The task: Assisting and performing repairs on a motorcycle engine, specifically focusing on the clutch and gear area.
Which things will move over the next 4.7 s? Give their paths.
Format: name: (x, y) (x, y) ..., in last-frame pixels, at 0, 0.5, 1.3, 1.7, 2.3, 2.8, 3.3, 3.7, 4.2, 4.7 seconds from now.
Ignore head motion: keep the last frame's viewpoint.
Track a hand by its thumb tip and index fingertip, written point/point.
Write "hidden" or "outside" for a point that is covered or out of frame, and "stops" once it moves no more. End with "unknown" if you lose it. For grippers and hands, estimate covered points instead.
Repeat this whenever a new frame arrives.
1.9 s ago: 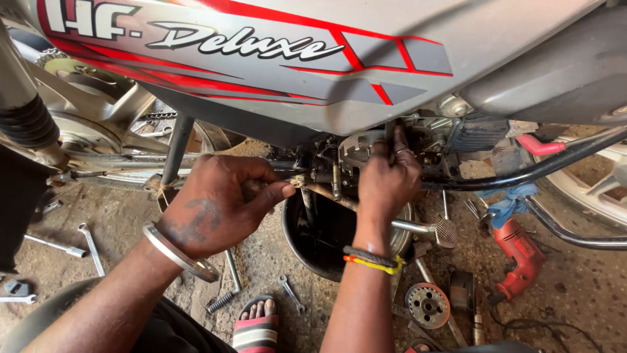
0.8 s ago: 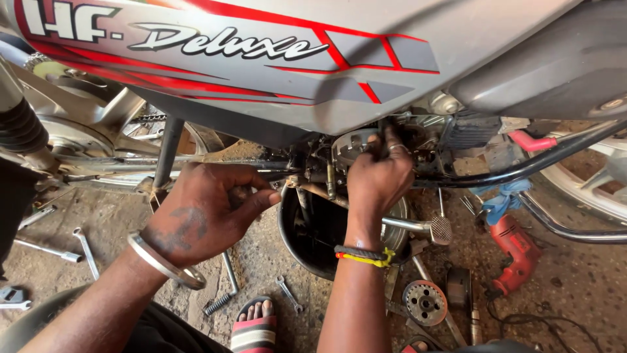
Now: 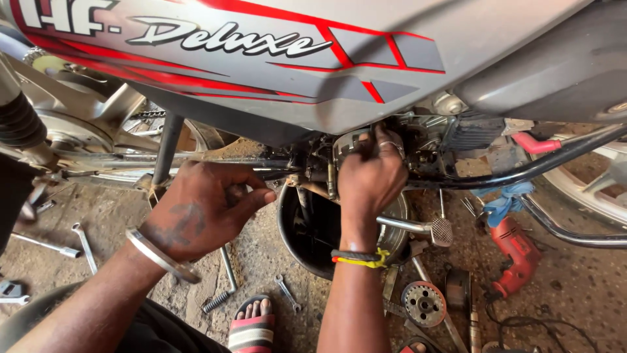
flat metal scraper blade: (374, 137) (381, 138) (339, 235) (365, 233) (420, 123) hidden hidden hidden hidden hidden
small crumpled grey rag: (236, 193) (226, 195) (304, 210) (342, 217) (386, 213) (349, 221) (356, 219) (355, 222) (343, 224) (342, 223)
left hand: (274, 197)/(264, 194) (266, 198)/(254, 197) (314, 225)/(331, 219) (345, 225)/(358, 210) (401, 228)/(395, 224) (366, 234)/(359, 223) (371, 237)/(361, 229) (369, 238)/(362, 228) (359, 239)/(352, 225) (358, 239)/(353, 226)
right hand: (364, 139)/(371, 128) (372, 138)/(382, 127) (352, 240)/(344, 239) (376, 246)/(370, 239) (426, 133)/(425, 149) (451, 142)/(453, 148) (407, 153)/(408, 147) (395, 150)/(407, 152) (435, 153)/(446, 143) (452, 150)/(466, 138)

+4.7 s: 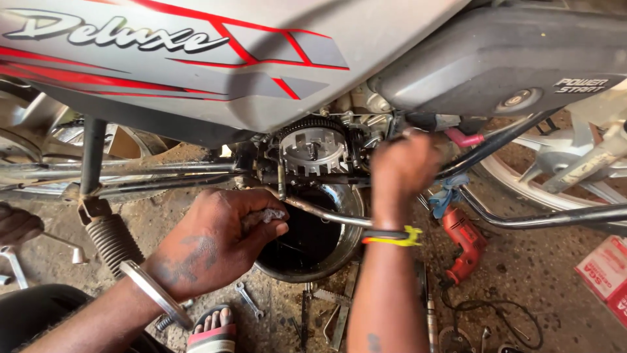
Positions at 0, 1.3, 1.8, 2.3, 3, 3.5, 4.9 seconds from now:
flat metal scraper blade: hidden hidden (389, 162) (391, 138) (386, 138) (391, 130) (374, 191)
small crumpled grey rag: (268, 216) (271, 201) hidden hidden hidden hidden (270, 217)
left hand: (282, 230)/(280, 218) (297, 201)/(296, 202) (269, 193)/(260, 209) (287, 205)/(276, 212) (282, 211)/(272, 212) (283, 211)/(275, 210) (280, 186)/(286, 193)
right hand: (388, 146)/(400, 133) (305, 215)/(304, 214) (389, 168)/(387, 164) (391, 143)/(398, 143) (385, 140)/(391, 144) (391, 138)/(396, 143) (385, 209)/(386, 181)

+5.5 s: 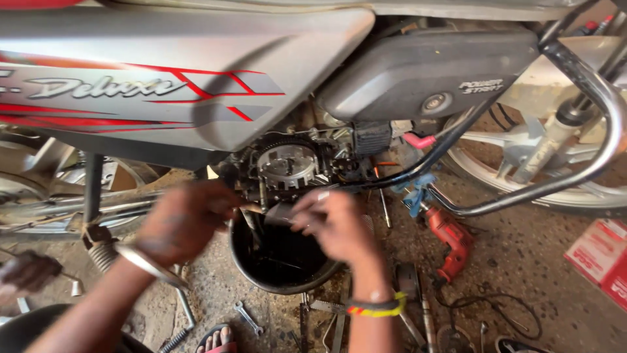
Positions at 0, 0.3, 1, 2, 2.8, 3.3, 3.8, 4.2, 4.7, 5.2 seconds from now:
flat metal scraper blade: (281, 213) (369, 188) (354, 164) (348, 173) (352, 162) (352, 163) (352, 164) (346, 167) stops
left hand: (224, 219)/(234, 212) (196, 198)/(195, 200) (166, 221)/(175, 217) (164, 222)/(170, 214) stops
right hand: (298, 216)/(297, 209) (371, 192)/(374, 184) (354, 166)/(357, 167) (349, 183)/(349, 175) (347, 171)/(353, 168) (350, 167)/(355, 175) (349, 174)/(351, 175) (338, 182)/(349, 178) (340, 180)/(347, 180) (346, 172)/(349, 173)

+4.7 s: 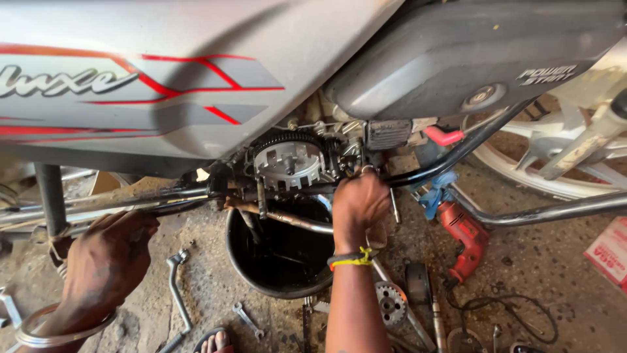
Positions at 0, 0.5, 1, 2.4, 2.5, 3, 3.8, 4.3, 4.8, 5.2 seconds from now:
right hand: (355, 176)/(364, 176) (363, 167)/(366, 168) (357, 174)/(361, 169) (366, 163)/(371, 155) (369, 160)/(374, 156) (366, 166)/(372, 160) stops

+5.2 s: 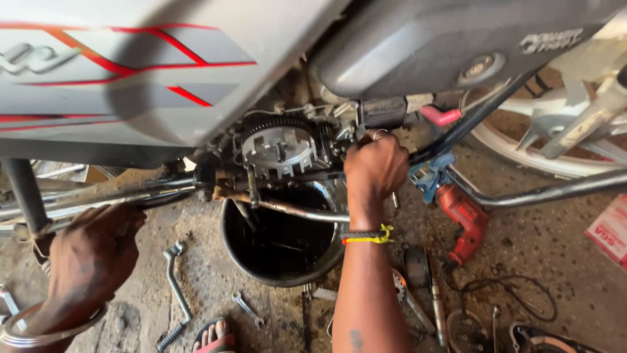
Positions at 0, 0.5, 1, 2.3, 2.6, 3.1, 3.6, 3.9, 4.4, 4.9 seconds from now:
flat metal scraper blade: (361, 135) (370, 143) (417, 162) (378, 167) (376, 166) (377, 170) (378, 168) (368, 168) (371, 174) (374, 170)
right hand: (356, 149)/(364, 139) (373, 154)/(378, 143) (414, 159)/(420, 159) (364, 150)/(374, 146) (367, 147)/(378, 145) (368, 147)/(380, 146) (367, 148)/(376, 148) (368, 153)/(372, 146) (368, 152)/(376, 152) (369, 148)/(378, 149)

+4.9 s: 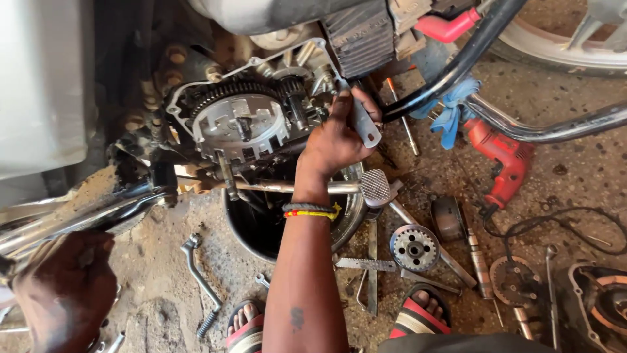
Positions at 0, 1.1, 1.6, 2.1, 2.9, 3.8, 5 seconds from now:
left hand: (100, 243)/(102, 240) (97, 244)/(102, 241) (97, 243)/(97, 242) (95, 244)/(96, 240) (38, 249)/(47, 250) (39, 246)/(47, 248) (44, 244)/(53, 247)
right hand: (350, 92)/(361, 91) (352, 97)/(364, 96) (347, 97)/(357, 94) (340, 102)/(353, 100) (342, 101)/(355, 101) (344, 99)/(350, 96) (353, 113)/(358, 105)

